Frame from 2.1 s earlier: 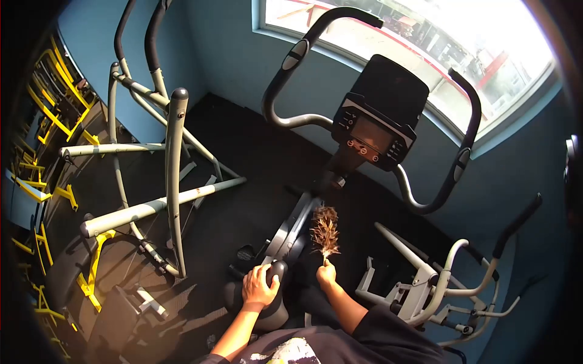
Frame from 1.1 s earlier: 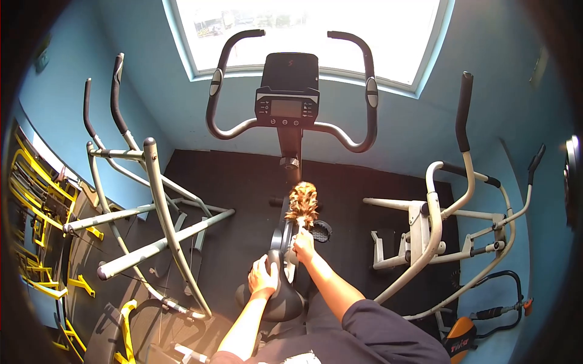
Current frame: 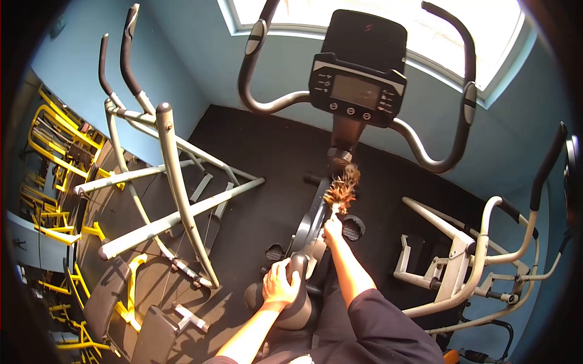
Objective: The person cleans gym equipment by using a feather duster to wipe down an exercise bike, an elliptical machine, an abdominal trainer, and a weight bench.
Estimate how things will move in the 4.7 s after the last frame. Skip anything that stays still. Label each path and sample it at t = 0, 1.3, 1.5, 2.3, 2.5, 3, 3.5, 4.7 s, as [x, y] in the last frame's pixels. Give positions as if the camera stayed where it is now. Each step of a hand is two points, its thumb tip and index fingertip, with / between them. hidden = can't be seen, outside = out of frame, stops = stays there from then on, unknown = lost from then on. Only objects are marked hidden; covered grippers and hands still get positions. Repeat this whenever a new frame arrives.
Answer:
brown feather duster: [342, 191] [300, 212] [304, 187] [307, 177] [294, 207] [274, 255] [281, 239] [268, 265]
left hand: [297, 275]/[287, 261] [265, 273]/[261, 270] stops
right hand: [329, 221]/[327, 216] [340, 216]/[331, 212] [323, 195]/[321, 192] [317, 180]/[318, 177] [309, 197]/[312, 196] [286, 229]/[288, 233] [300, 219]/[298, 223] [294, 237]/[289, 241]

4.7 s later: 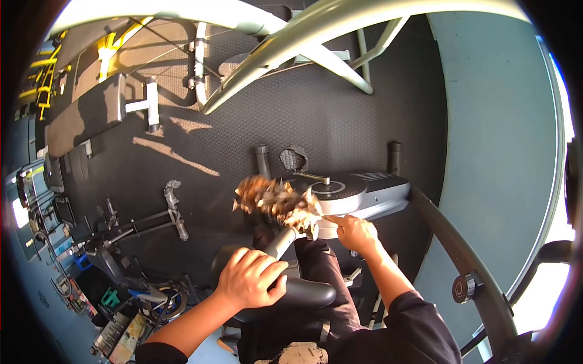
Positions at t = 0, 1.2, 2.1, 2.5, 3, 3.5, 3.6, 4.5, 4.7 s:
brown feather duster: [282, 204] [385, 208] [403, 215] [346, 221] [289, 244] [297, 228] [291, 231] [375, 239] [388, 233]
left hand: [281, 277]/[281, 267] [286, 279]/[289, 275] [286, 280]/[289, 274] [288, 281]/[289, 279] [284, 271]/[281, 269] [285, 272]/[282, 267] [284, 271]/[282, 266] [281, 271]/[276, 269] [274, 261]/[268, 252]
right hand: [342, 227]/[331, 218] [370, 265]/[371, 261] [377, 248]/[376, 246] [306, 266]/[307, 266] [244, 273]/[241, 273] [255, 267]/[251, 267] [251, 273]/[248, 273] [328, 250]/[341, 248] [371, 219]/[370, 218]

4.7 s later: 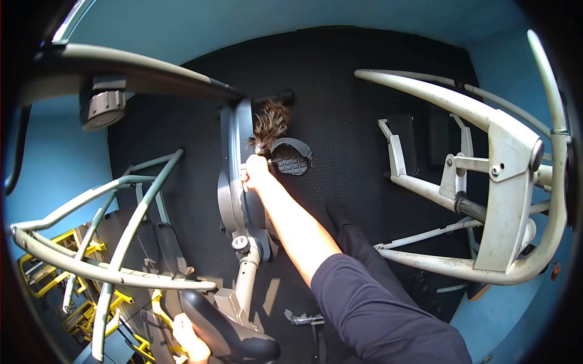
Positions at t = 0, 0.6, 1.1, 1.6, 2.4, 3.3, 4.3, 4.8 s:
brown feather duster: [269, 126] [263, 121] [272, 197] [289, 261] [287, 211] [263, 285] [281, 277] [284, 319]
right hand: [246, 160]/[245, 161] [248, 159]/[249, 155] [267, 270]/[271, 240] [298, 327]/[298, 306] [285, 255]/[287, 239] [238, 326]/[237, 327] [313, 332]/[310, 317] [330, 333]/[319, 325]

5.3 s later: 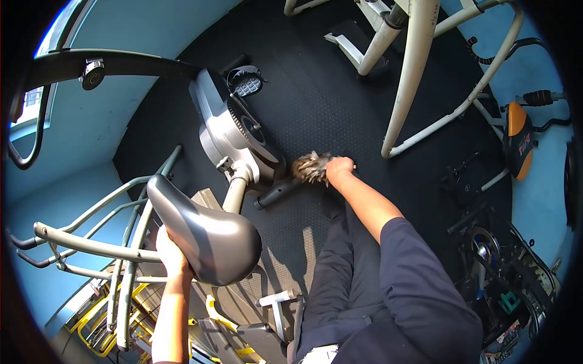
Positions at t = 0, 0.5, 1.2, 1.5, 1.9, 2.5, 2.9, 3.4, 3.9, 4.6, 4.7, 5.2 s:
brown feather duster: [312, 168] [304, 166] [318, 220] [335, 191] [436, 69] hidden hidden outside [260, 4] hidden hidden [403, 159]
left hand: [164, 227]/[177, 224] [165, 226]/[178, 225] [151, 245]/[157, 241] [169, 239]/[174, 236] [253, 275]/[266, 271] [459, 197]/[450, 196] [385, 131]/[375, 136] [282, 117]/[290, 124] [310, 174]/[319, 174] [267, 168]/[279, 163] [285, 173]/[296, 166] [368, 228]/[372, 223]
right hand: [331, 169]/[332, 168] [340, 181]/[339, 176] [383, 251]/[377, 236] [424, 261]/[421, 237] [474, 255]/[478, 218] unknown

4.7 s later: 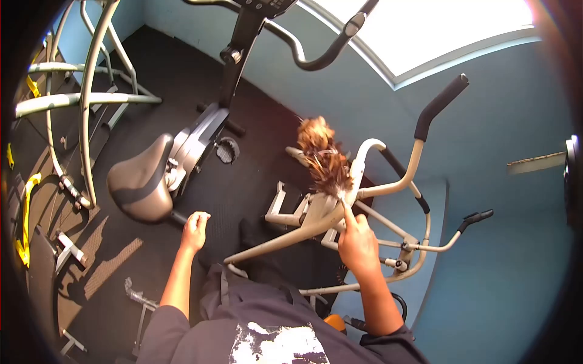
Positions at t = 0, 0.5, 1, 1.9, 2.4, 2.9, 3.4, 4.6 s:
brown feather duster: [326, 162] [238, 266] [276, 295] [267, 277] [312, 285] [358, 235] [424, 186] [338, 244]
left hand: [204, 215]/[206, 217] [200, 270]/[201, 271] [221, 290]/[218, 288] [361, 227]/[367, 223] [353, 196]/[357, 179] [350, 193]/[349, 183] [407, 179]/[409, 167] [395, 200]/[404, 199]
right hand: [348, 231]/[349, 208] [261, 294]/[260, 282] [295, 316]/[290, 310] [245, 299]/[248, 292] [290, 345]/[301, 337] [323, 298]/[331, 288] [382, 274]/[392, 263] [319, 304]/[323, 299]

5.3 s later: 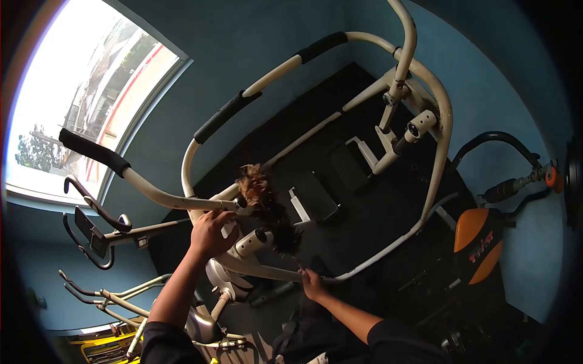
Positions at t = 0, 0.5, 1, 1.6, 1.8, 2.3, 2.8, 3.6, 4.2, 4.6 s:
brown feather duster: [271, 214] [319, 214] [313, 211] [322, 219] [330, 213] [235, 157] [280, 109] [298, 146] [395, 68] [403, 54]
left hand: [236, 230]/[234, 219] [234, 227]/[235, 213] [230, 227]/[233, 220] [231, 225]/[232, 218] [232, 226]/[231, 217] [229, 227]/[229, 221] [227, 214]/[224, 208] [257, 80]/[256, 84] [256, 78]/[254, 82] [356, 61]/[331, 38]
right hand: [302, 270]/[299, 269] [325, 243]/[324, 245] [324, 237]/[324, 236] [347, 250]/[348, 251] [363, 252]/[363, 250] [329, 195]/[321, 179] [357, 177]/[354, 162] [349, 191]/[345, 184] [453, 184]/[453, 172] [460, 130]/[456, 122]

